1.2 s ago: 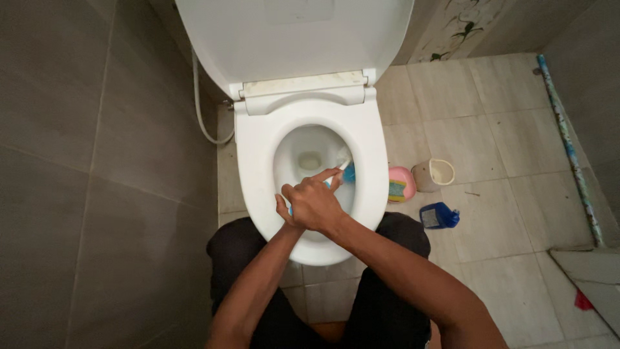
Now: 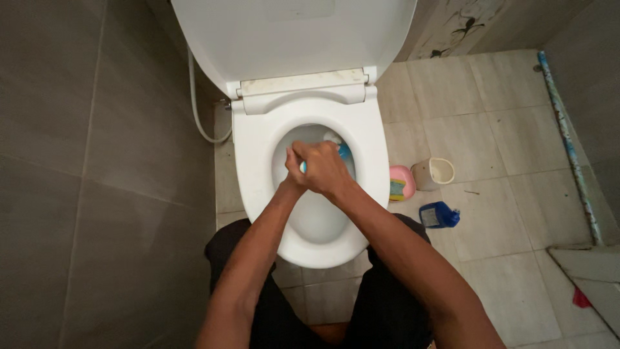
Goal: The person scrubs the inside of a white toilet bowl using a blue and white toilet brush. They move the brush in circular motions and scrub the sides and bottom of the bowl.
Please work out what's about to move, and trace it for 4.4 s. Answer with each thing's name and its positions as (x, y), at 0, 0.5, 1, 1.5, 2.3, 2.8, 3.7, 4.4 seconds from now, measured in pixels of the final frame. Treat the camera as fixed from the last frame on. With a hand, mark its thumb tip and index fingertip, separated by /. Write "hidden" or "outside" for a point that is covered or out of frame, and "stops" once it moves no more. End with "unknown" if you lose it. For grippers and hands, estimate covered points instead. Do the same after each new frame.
blue and white toilet brush: (322, 157) (314, 158) (322, 158) (331, 144) (330, 143) (331, 147) (331, 146) (324, 145)
left hand: (312, 160)/(328, 152) (326, 159)/(322, 152) (331, 147)/(330, 148) (329, 139)/(326, 143) (327, 133)/(328, 142) (331, 138)/(326, 148) (329, 140)/(326, 146) (321, 141)/(320, 146)
right hand: (288, 153)/(296, 160) (297, 148)/(304, 153) (309, 149)/(318, 155) (327, 134)/(336, 142) (327, 125)/(334, 140) (336, 130)/(335, 144) (333, 130)/(337, 146) (326, 132)/(330, 145)

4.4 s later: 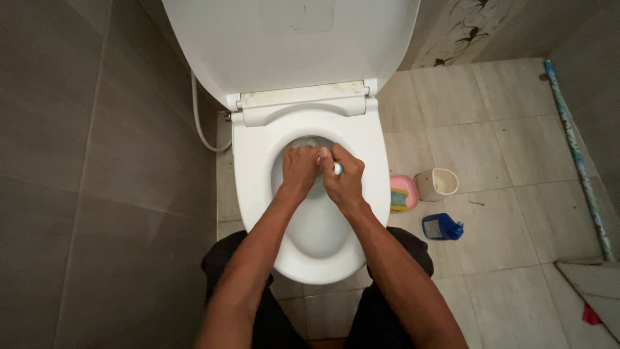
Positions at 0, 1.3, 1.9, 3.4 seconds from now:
right hand: (324, 149)/(329, 163) (317, 151)/(323, 163) (342, 143)/(337, 162) (321, 146)/(324, 157)

